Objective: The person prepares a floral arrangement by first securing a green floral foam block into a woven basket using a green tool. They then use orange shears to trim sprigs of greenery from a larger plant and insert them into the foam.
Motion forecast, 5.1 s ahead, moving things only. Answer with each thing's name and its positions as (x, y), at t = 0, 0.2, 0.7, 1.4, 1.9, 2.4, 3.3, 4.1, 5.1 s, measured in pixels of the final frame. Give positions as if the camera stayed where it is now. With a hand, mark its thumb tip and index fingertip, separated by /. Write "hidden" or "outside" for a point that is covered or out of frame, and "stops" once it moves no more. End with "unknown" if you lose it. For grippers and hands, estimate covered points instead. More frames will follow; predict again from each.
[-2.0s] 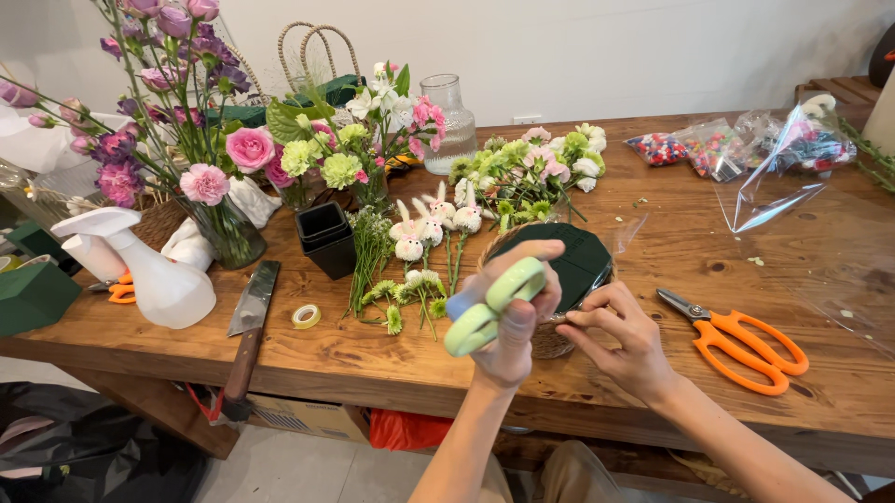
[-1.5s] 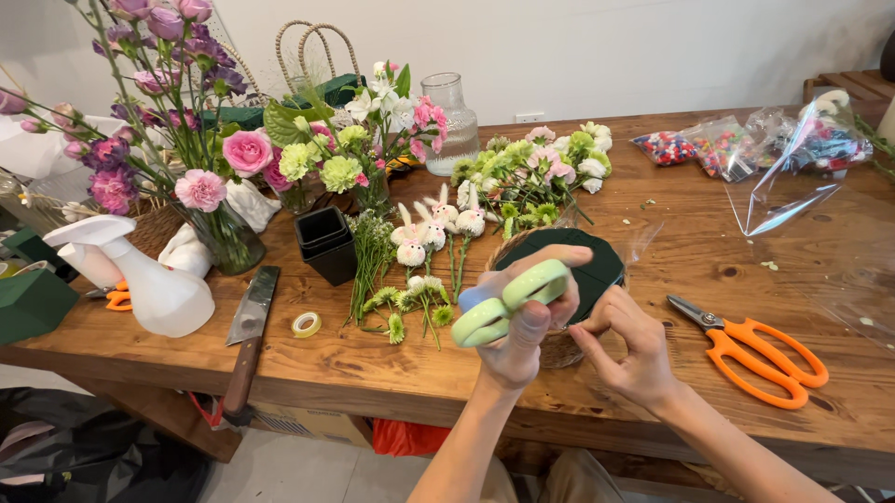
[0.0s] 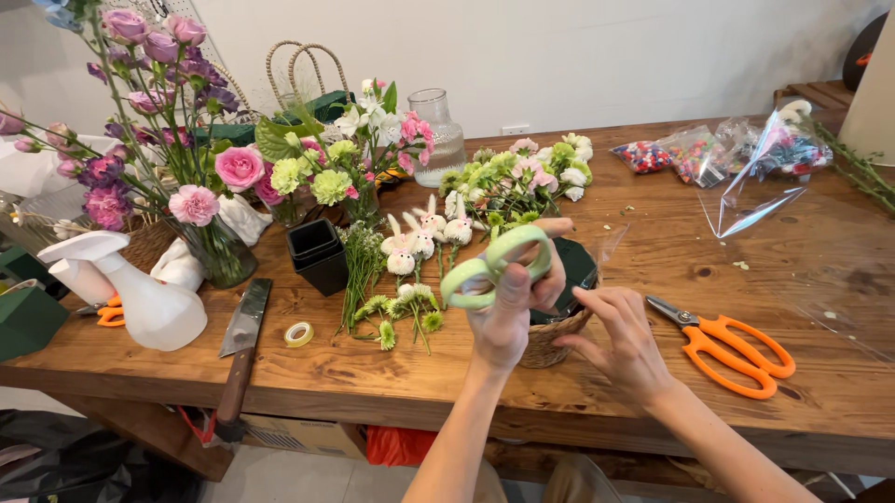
green-handled scissors: (499, 274) (511, 275) (558, 267) (456, 214) (466, 233) (502, 253) (549, 246) (566, 241) (555, 262)
woven basket with green floral foam: (548, 303) (552, 306) (525, 296) (536, 298) (537, 309) (543, 311) (534, 305) (527, 294) (529, 298)
left hand: (514, 266)/(567, 226) (527, 266)/(582, 235) (592, 258)/(617, 260) (459, 181)/(497, 141) (461, 201)/(506, 151) (519, 231)/(562, 192) (580, 239)/(610, 220) (599, 232)/(620, 234) (583, 250)/(603, 281)
right hand: (560, 335)/(574, 293) (560, 335)/(570, 307) (555, 338)/(577, 317) (516, 367)/(507, 357) (570, 322)/(571, 300) (569, 334)/(564, 323) (530, 363)/(610, 255) (528, 350)/(600, 259) (524, 349)/(594, 256)

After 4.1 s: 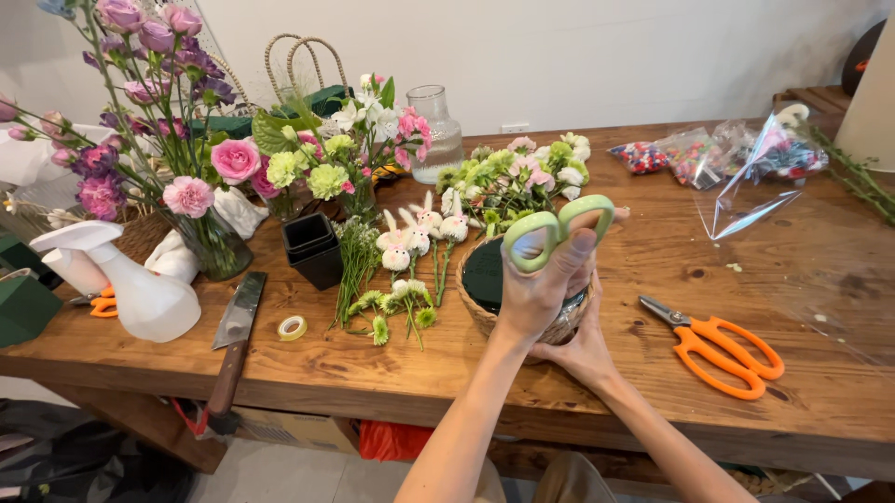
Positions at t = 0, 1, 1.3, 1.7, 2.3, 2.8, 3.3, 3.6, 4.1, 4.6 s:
green-handled scissors: (558, 238) (547, 258) (535, 257) (493, 263) (397, 275) (439, 275) (442, 275) (459, 266) (497, 267) (474, 277)
woven basket with green floral foam: (520, 291) (522, 295) (527, 299) (540, 298) (529, 299) (534, 300) stops
left hand: (591, 230)/(612, 232) (575, 246)/(594, 278) (563, 246)/(592, 231) (508, 242)/(540, 212) (340, 249)/(392, 196) (420, 252)/(465, 212) (421, 251)/(469, 209) (457, 242)/(502, 206) (513, 251)/(551, 225) (489, 260)/(523, 224)
right hand: (521, 347)/(594, 257) (516, 345)/(588, 254) (520, 348)/(592, 256) (518, 350)/(591, 258) (550, 300)/(590, 252) (546, 306)/(590, 253) (542, 311)/(592, 255) (540, 311)/(590, 256) (535, 344)/(590, 253) (550, 331)/(604, 254)

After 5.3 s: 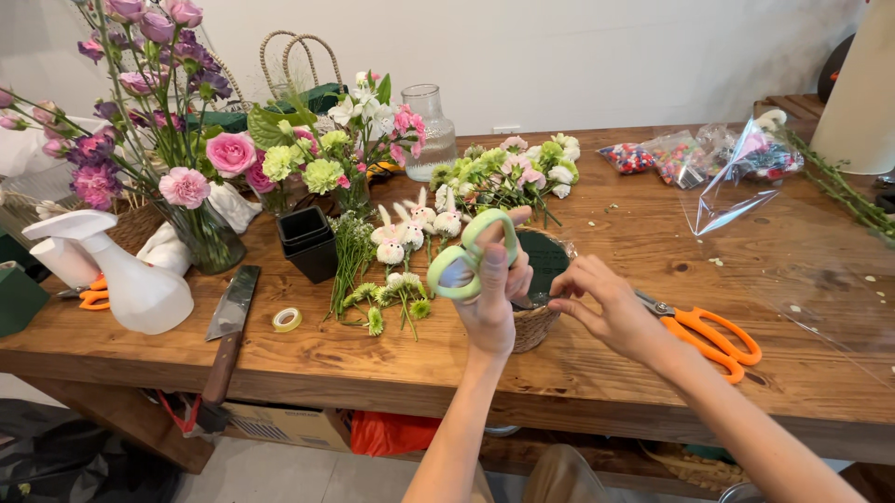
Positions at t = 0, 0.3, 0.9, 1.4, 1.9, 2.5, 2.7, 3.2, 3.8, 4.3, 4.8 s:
green-handled scissors: (478, 260) (477, 264) (473, 259) (474, 266) (497, 259) (489, 258) (487, 255) (485, 260) (433, 263) (440, 252) (402, 261)
left hand: (494, 242)/(525, 210) (493, 246)/(525, 215) (491, 238)/(528, 211) (497, 249)/(529, 212) (529, 248)/(551, 217) (518, 246)/(546, 219) (513, 239)/(548, 216) (509, 244)/(541, 219) (429, 241)/(470, 204) (448, 229)/(482, 203) (374, 238)/(410, 210)
right hand: (551, 304)/(553, 297) (546, 317)/(551, 308) (530, 319)/(539, 308) (528, 317)/(539, 308) (528, 318)/(538, 308) (528, 316)/(548, 295) (529, 317)/(547, 298) (528, 314)/(545, 302) stops

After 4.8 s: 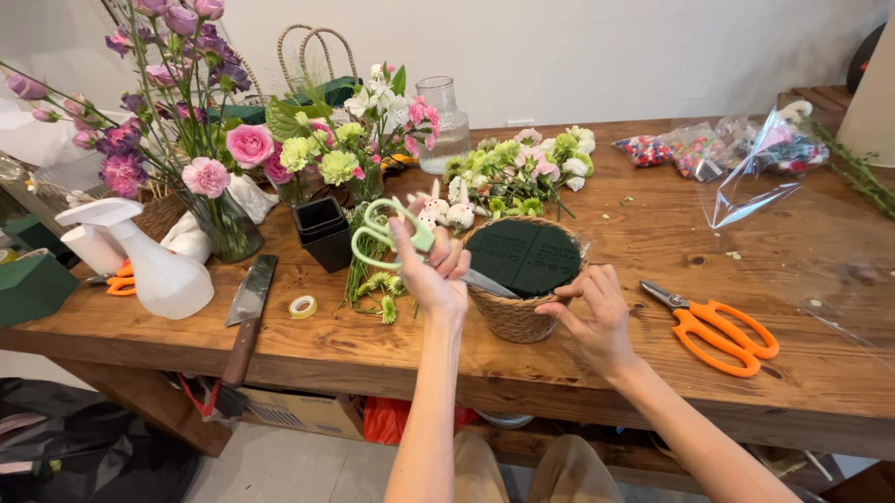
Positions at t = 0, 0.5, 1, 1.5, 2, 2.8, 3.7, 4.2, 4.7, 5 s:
green-handled scissors: (417, 249) (401, 190) (439, 221) (431, 232) (469, 232) (396, 138) (462, 219) (477, 211) (536, 242) (508, 227)
woven basket with green floral foam: (522, 277) (506, 273) (508, 280) (504, 279) (510, 276) (498, 274) (508, 279) (505, 278) (494, 274) (497, 272)
left hand: (389, 224)/(426, 197) (407, 167)/(437, 156) (438, 191)/(487, 156) (426, 206)/(463, 168) (486, 214)/(516, 189) (379, 107)/(457, 76) (475, 195)/(513, 167) (497, 189)/(535, 170) (575, 239)/(562, 275) (525, 210)/(553, 216)
right hand: (538, 306)/(559, 295) (475, 312)/(491, 311) (550, 307)/(567, 252) (518, 311)/(541, 277) (516, 310)/(541, 279) (512, 307)/(535, 263) (535, 266)/(545, 258) (536, 269)/(544, 263) (587, 248)/(554, 232) (499, 321)/(565, 225)

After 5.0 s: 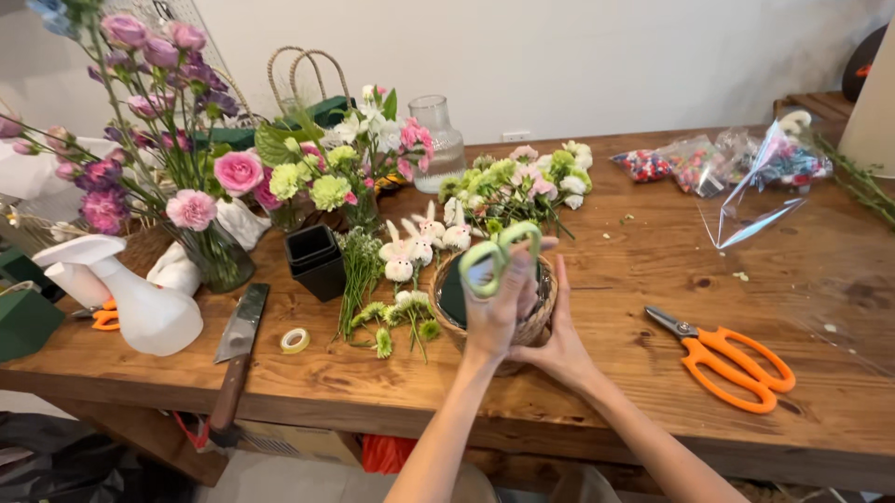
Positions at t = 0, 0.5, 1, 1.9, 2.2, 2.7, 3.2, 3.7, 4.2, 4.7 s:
green-handled scissors: (501, 263) (466, 243) (453, 254) (529, 250) (506, 250) (336, 220) (381, 207) (405, 213) (394, 291) (490, 303)
woven basket with green floral foam: (492, 302) (502, 313) (504, 306) (492, 300) (490, 301) (485, 306) (486, 300) (492, 300) (505, 312) (590, 309)
left hand: (518, 246)/(547, 250) (475, 217)/(528, 198) (456, 230)/(502, 204) (557, 243)/(575, 236) (535, 237)/(558, 232) (339, 192)/(386, 174) (397, 195)/(411, 175) (420, 200)/(426, 198) (416, 281)/(413, 283) (513, 285)/(502, 288)
right hand: (496, 352)/(561, 250) (491, 358)/(539, 264) (494, 353)/(541, 262) (497, 350)/(539, 261) (501, 348)/(538, 260) (480, 362)/(502, 308) (464, 377)/(456, 349) (462, 371)/(467, 339) (520, 363)/(588, 281) (656, 295)/(643, 269)

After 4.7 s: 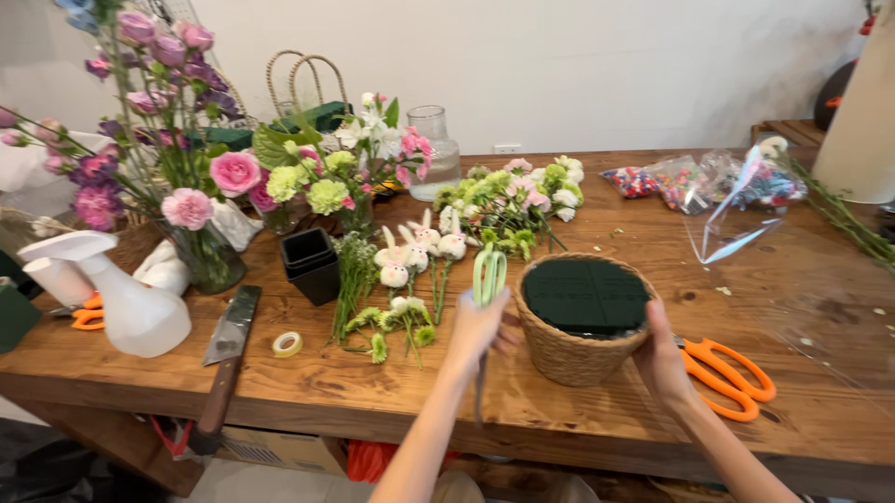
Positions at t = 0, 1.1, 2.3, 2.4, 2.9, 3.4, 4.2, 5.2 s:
green-handled scissors: (487, 307) (485, 175) (532, 189) (537, 188) (389, 236) (268, 346) (282, 324) (282, 324)
woven basket with green floral foam: (585, 316) (573, 314) (580, 311) (582, 313) (578, 322) (583, 320) (579, 322) (599, 306)
left hand: (511, 290)/(498, 294) (495, 138)/(508, 141) (543, 161)/(545, 172) (541, 157)/(545, 171) (409, 224)/(401, 227) (292, 341)/(246, 328) (414, 308)/(387, 277) (598, 371)/(531, 283)
right hand: (650, 303)/(636, 278) (605, 328)/(628, 282) (611, 319)/(648, 272) (610, 323)/(648, 272) (602, 346)/(651, 271) (562, 380)/(630, 307) (572, 380)/(634, 308) (715, 411)/(715, 353)

